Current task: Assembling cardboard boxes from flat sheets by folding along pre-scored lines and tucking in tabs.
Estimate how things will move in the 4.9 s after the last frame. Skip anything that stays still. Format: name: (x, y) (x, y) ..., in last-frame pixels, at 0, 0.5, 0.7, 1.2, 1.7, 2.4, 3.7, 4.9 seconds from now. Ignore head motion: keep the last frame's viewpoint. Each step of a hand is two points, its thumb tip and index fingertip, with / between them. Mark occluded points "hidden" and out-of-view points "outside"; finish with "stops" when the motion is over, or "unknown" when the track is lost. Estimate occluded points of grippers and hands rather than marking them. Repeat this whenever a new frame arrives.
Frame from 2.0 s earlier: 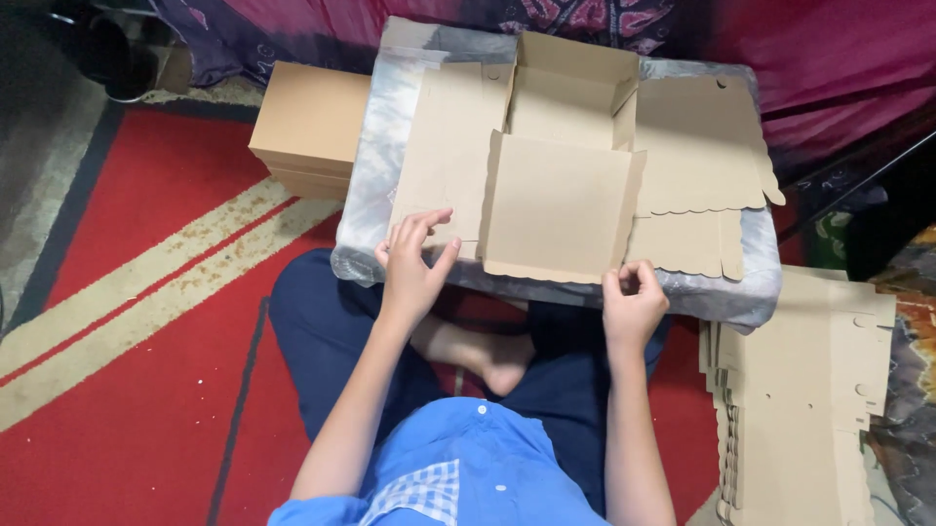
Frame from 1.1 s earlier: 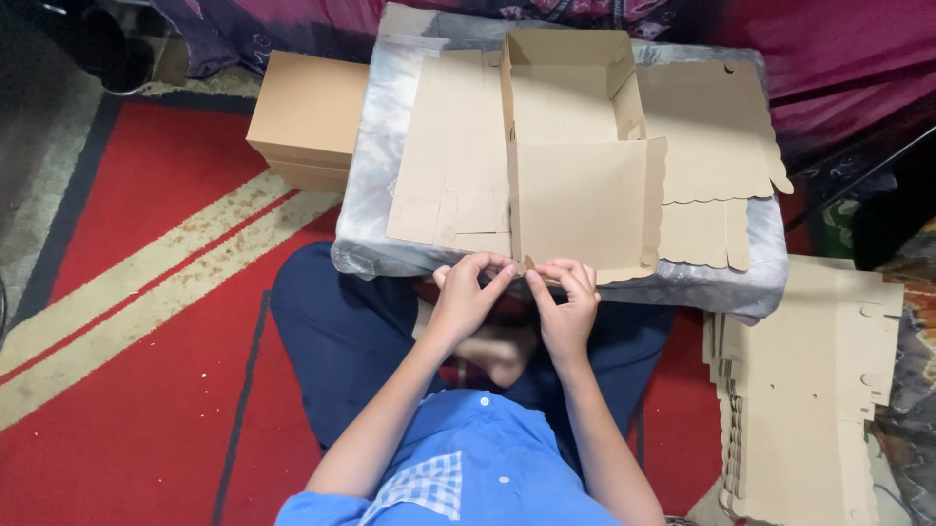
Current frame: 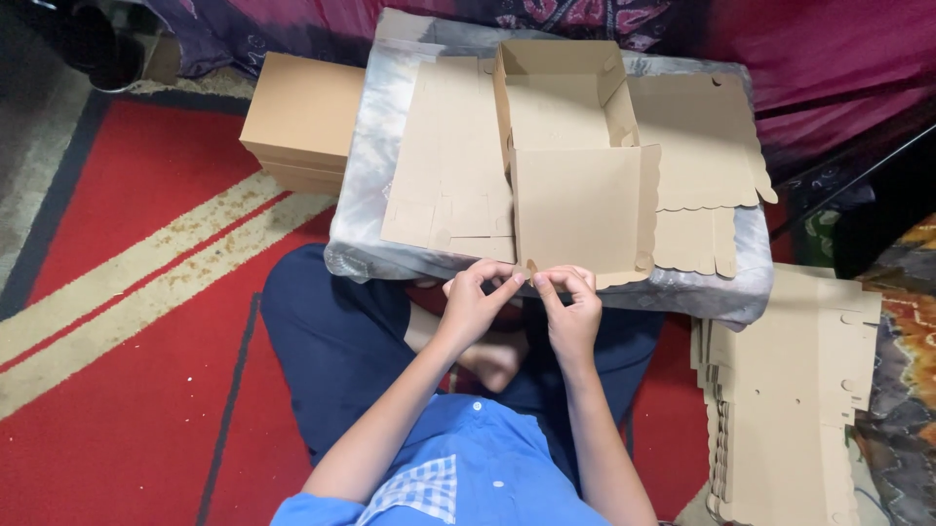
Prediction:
brown cardboard box with hinged lid: (575, 158) (573, 157) (571, 156) (567, 156) (573, 159) (558, 184) (517, 203) (512, 125)
left hand: (519, 279)/(519, 275) (519, 280)/(513, 271) (513, 275)/(515, 269) (513, 281)/(518, 273) (517, 274)/(507, 285) (505, 277)/(510, 276) (523, 314)/(530, 298) (443, 67)/(444, 67)
right hand: (536, 275)/(537, 280) (531, 279)/(535, 269) (528, 279)/(533, 264) (520, 279)/(524, 264) (531, 290)/(520, 267) (551, 321)/(554, 316) (559, 252)/(576, 230) (593, 93)/(579, 88)

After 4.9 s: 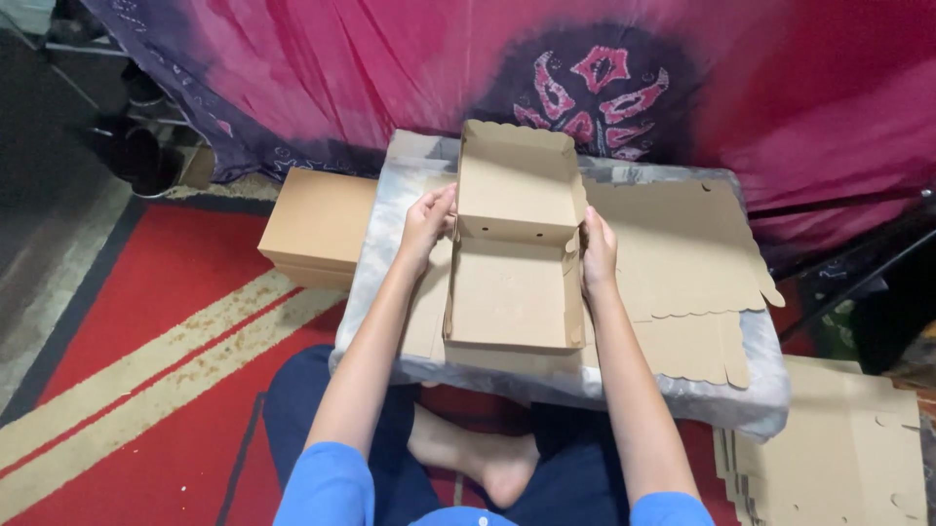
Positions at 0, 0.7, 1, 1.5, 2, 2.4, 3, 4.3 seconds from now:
brown cardboard box with hinged lid: (516, 238) (519, 222) (518, 218) (518, 240) (504, 237) (499, 225) stops
left hand: (451, 192)/(453, 188) (446, 207)/(451, 180) (444, 207)/(444, 184) (449, 201)/(453, 177) (441, 211)/(451, 172) (432, 211)/(430, 201) (449, 245)/(429, 240) (446, 261)/(435, 254)
right hand: (590, 210)/(578, 204) (589, 218)/(590, 200) (584, 217)/(587, 193) (573, 213)/(579, 199) (573, 219)/(574, 201) (568, 218)/(566, 195) (562, 257)/(568, 240) (553, 266)/(562, 251)

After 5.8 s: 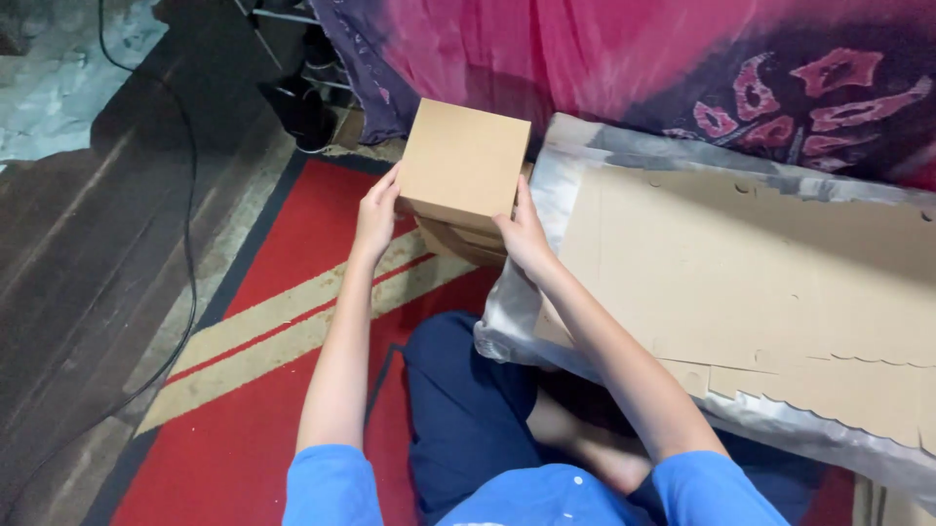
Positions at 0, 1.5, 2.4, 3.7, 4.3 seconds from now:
brown cardboard box with hinged lid: (464, 164) (470, 166) (579, 180) stops
flat die-cut cardboard sheet: (768, 270) (768, 270) (731, 270) (769, 248) (734, 310)
left hand: (397, 184)/(401, 163) (410, 188)/(409, 176) (643, 358)/(638, 299) (663, 222)/(684, 224) (601, 284)/(602, 275)
right hand: (493, 214)/(521, 169) (551, 255)/(552, 220) (710, 369)/(763, 327) (858, 330)/(855, 308) (775, 396)/(793, 367)

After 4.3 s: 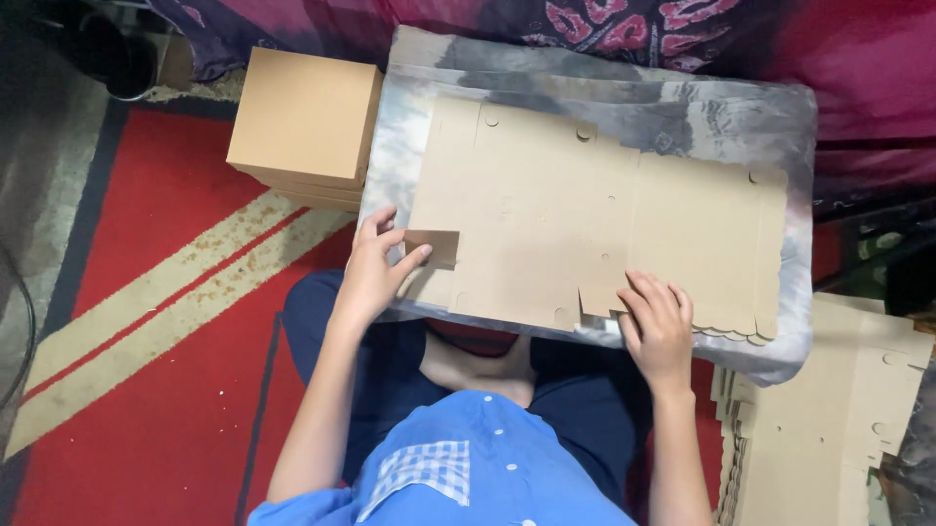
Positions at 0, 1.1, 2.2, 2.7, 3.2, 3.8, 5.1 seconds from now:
flat die-cut cardboard sheet: (585, 219) (575, 205) (541, 208) (540, 205) (545, 198) (588, 213) (593, 211)
left hand: (442, 219)/(443, 209) (443, 157)/(442, 157) (435, 267)/(445, 235) (428, 262)/(431, 254) (392, 208)/(387, 200) (386, 238)/(373, 237) (454, 259)/(456, 252)
right hand: (634, 295)/(645, 265) (590, 292)/(599, 257) (591, 299)/(602, 257) (632, 284)/(639, 267) (710, 269)/(688, 259) (791, 305)/(787, 286) (704, 309)/(712, 266)

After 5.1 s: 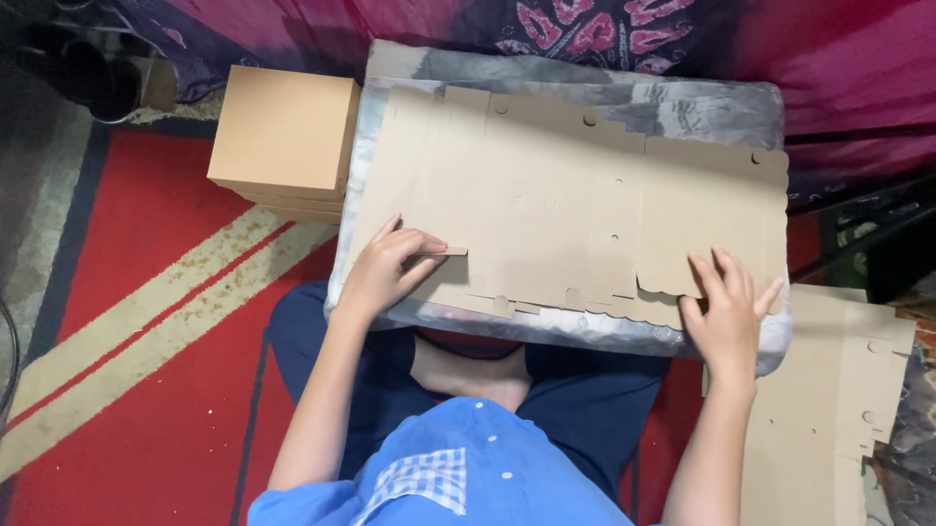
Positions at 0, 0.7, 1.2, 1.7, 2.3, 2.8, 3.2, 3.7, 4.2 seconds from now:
flat die-cut cardboard sheet: (573, 207) (563, 198) (565, 193) (563, 191) (569, 179) (564, 182) stops
left hand: (438, 260)/(439, 253) (430, 254)/(454, 234) (437, 271)/(454, 252) (466, 249)/(466, 249) (477, 216)/(459, 221) (480, 228)/(480, 200) (509, 267)/(526, 242) (503, 260)/(505, 230) (484, 251)/(487, 236)
right hand: (687, 300)/(693, 257) (561, 305)/(566, 257) (582, 284)/(582, 266) (579, 251)/(585, 253) (571, 230)/(585, 220) (559, 251)/(565, 222) (519, 273)/(528, 234) (534, 268)/(552, 233) (550, 263)/(564, 239)

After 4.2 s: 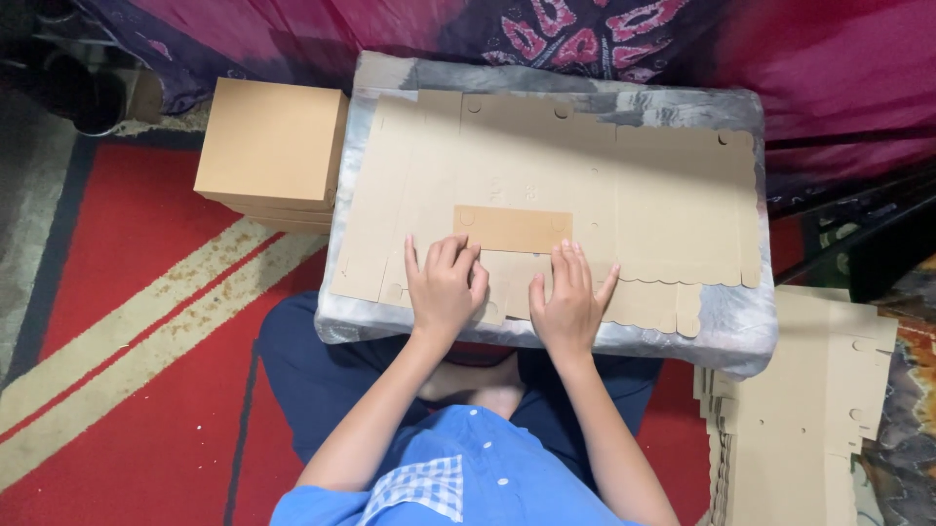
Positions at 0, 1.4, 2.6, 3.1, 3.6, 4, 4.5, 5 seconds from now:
left hand: (474, 263)/(477, 248) (497, 275)/(503, 254) (470, 270)/(471, 246) (483, 275)/(486, 250) (509, 287)/(514, 257) (463, 271)/(464, 244) (478, 269)/(487, 245) (493, 275)/(498, 247)
right hand: (540, 274)/(553, 249) (520, 278)/(529, 251) (533, 279)/(557, 249) (536, 277)/(551, 253) (517, 283)/(520, 251) (561, 279)/(568, 251) (540, 280)/(539, 250) (522, 280)/(523, 248)

